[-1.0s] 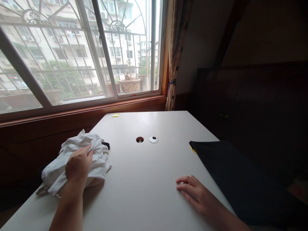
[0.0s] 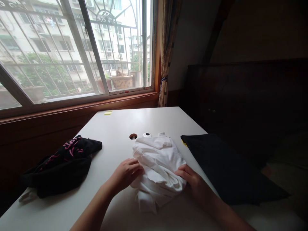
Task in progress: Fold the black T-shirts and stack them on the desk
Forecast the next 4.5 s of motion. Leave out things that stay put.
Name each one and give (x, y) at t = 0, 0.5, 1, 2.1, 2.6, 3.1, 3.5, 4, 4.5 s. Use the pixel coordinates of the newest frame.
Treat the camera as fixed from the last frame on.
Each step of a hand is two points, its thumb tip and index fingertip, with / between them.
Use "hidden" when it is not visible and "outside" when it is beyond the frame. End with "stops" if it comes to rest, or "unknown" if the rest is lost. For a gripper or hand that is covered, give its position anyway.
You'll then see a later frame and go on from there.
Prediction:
white T-shirt: (158, 168) (162, 167) (153, 169) (191, 168) (193, 185) (158, 163) (130, 153) (125, 148) (137, 143)
left hand: (142, 170)/(144, 172) (147, 177)/(142, 179) (123, 152)/(125, 155) (155, 205)/(162, 192) (161, 183)/(162, 165) (127, 138)/(129, 141) (110, 113)/(110, 118) unknown
right hand: (180, 181)/(173, 175) (184, 170)/(179, 165) (167, 200)/(161, 189) (230, 125)/(225, 125) (211, 149)/(212, 151) (193, 127)/(192, 127) (158, 155)/(158, 145) (182, 141)/(177, 136) (191, 112)/(188, 106)

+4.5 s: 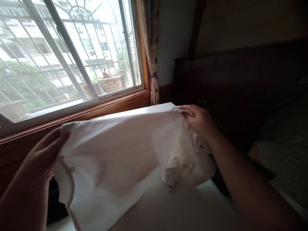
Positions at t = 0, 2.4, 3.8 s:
white T-shirt: (132, 157) (150, 164) hidden
left hand: (72, 130)/(76, 128) (113, 210)/(114, 188) unknown
right hand: (183, 114)/(179, 108) (174, 150)/(170, 149) unknown

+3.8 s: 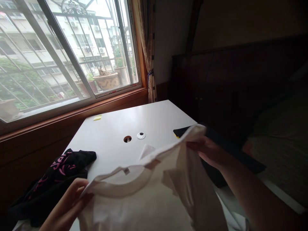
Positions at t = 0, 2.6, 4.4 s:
white T-shirt: hidden (159, 183) (148, 157)

